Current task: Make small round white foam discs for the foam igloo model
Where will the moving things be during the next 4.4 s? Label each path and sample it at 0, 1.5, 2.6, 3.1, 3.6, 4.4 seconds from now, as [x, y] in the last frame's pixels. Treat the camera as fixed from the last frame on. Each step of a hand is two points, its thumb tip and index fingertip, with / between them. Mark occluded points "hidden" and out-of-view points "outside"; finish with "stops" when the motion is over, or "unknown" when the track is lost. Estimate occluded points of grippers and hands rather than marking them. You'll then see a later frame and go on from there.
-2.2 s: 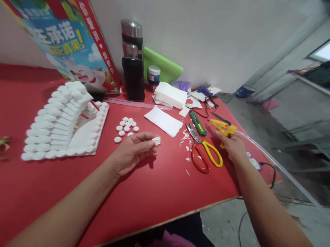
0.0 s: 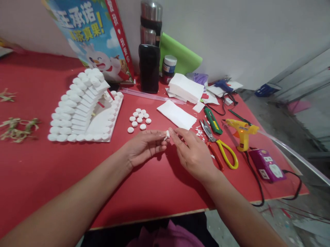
small white foam disc piece: [168, 134] [166, 130] [166, 131] [171, 134] [173, 136] [174, 139]
left hand: [167, 136]/[168, 136] [163, 131]/[168, 129] [165, 134]/[167, 133] [176, 137]/[172, 133] [175, 139]/[176, 135] [177, 139]/[176, 139]
right hand: [178, 143]/[168, 126] [181, 142]/[169, 124] [180, 141]/[166, 127] [181, 136]/[176, 134] [177, 137]/[176, 135] [178, 137]/[176, 136]

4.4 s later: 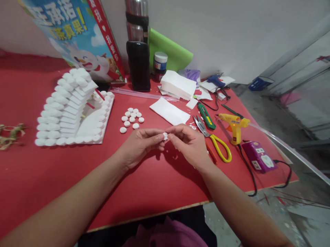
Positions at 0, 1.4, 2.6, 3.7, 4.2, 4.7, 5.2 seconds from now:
yellow hot glue gun: [235, 123] [235, 123] [235, 123] hidden [189, 126] [184, 130] [184, 129]
small white foam disc piece: [166, 137] [162, 131] [165, 138] [157, 129] [153, 124] stops
left hand: [168, 137]/[168, 137] [165, 134]/[163, 130] [169, 138]/[165, 140] [158, 130]/[156, 131] [155, 125]/[151, 127] [156, 126]/[154, 129] [155, 126]/[154, 129]

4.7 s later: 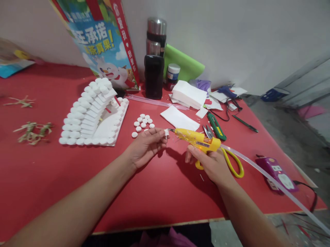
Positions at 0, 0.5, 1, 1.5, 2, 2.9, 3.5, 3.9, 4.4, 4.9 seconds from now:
yellow hot glue gun: [200, 141] [201, 140] [202, 141] [203, 141] [204, 140] [248, 134] [245, 135] stops
left hand: [168, 133]/[165, 135] [167, 133]/[165, 135] [166, 133]/[166, 134] [165, 133]/[167, 134] [162, 131]/[164, 131] [167, 135]/[167, 133] [168, 136]/[168, 135] [171, 139]/[172, 137] stops
right hand: [187, 146]/[188, 160] [187, 145]/[190, 162] [188, 146]/[192, 164] [188, 146]/[193, 164] [189, 145]/[192, 160] [235, 133]/[234, 137] [239, 153]/[245, 148] [192, 144]/[188, 145] [186, 143]/[183, 144] [184, 147]/[180, 146]

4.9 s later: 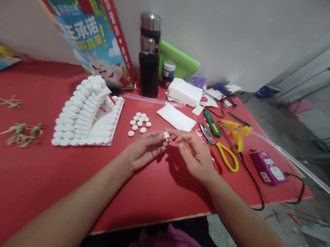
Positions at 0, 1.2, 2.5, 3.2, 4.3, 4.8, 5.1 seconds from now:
small white foam disc piece: [167, 135] [165, 134] [174, 140] [168, 132] stops
scissors with red and yellow handles: [214, 144] [214, 144] [214, 144] [214, 144] [217, 147] [206, 147] [195, 147]
left hand: [166, 137]/[167, 137] [169, 135]/[165, 132] [176, 145]/[177, 137] [170, 135]/[169, 131] [169, 136]/[166, 130] [171, 137]/[168, 131] [170, 138]/[168, 132]
right hand: [180, 144]/[176, 144] [174, 151]/[167, 147] [174, 137]/[176, 145] [195, 142]/[195, 135] [217, 156]/[216, 146] [193, 160]/[203, 143] [181, 162]/[191, 142]

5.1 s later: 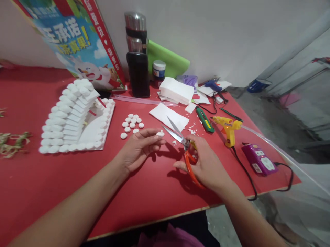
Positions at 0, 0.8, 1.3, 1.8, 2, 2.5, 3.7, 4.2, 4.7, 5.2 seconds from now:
small white foam disc piece: [160, 134] [160, 134] [162, 136] [162, 137] [162, 138] [165, 137] [166, 137] [164, 135] [162, 135] [161, 137]
scissors with red and yellow handles: [187, 145] [178, 146] [178, 147] [179, 148] [181, 147] [185, 149] [182, 150] stops
right hand: [174, 161]/[184, 141] [169, 160]/[177, 139] [171, 157]/[175, 141] [172, 157]/[177, 144] [176, 155]/[179, 143] [173, 166]/[181, 146] stops

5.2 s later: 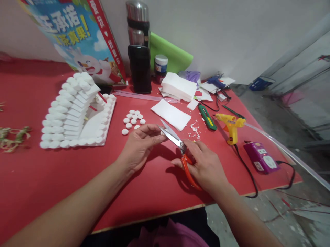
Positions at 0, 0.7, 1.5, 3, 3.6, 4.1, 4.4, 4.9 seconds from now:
small white foam disc piece: [163, 133] [166, 135] [168, 136] stops
scissors with red and yellow handles: [183, 147] [189, 149] [187, 147] [185, 147] [185, 146] [185, 147] [187, 147] [208, 138]
left hand: [168, 136]/[161, 130] [168, 138]/[164, 132] [169, 141]/[166, 134] [172, 141]/[167, 135] [173, 141]/[167, 135] [173, 142]/[169, 138] [172, 139]/[168, 135] [170, 141]/[171, 133]
right hand: [178, 155]/[181, 143] [181, 158]/[187, 145] [177, 161]/[184, 139] [175, 158]/[183, 140] [174, 157]/[182, 139] [175, 156]/[182, 142] [180, 153]/[186, 143] [206, 144]/[211, 134]

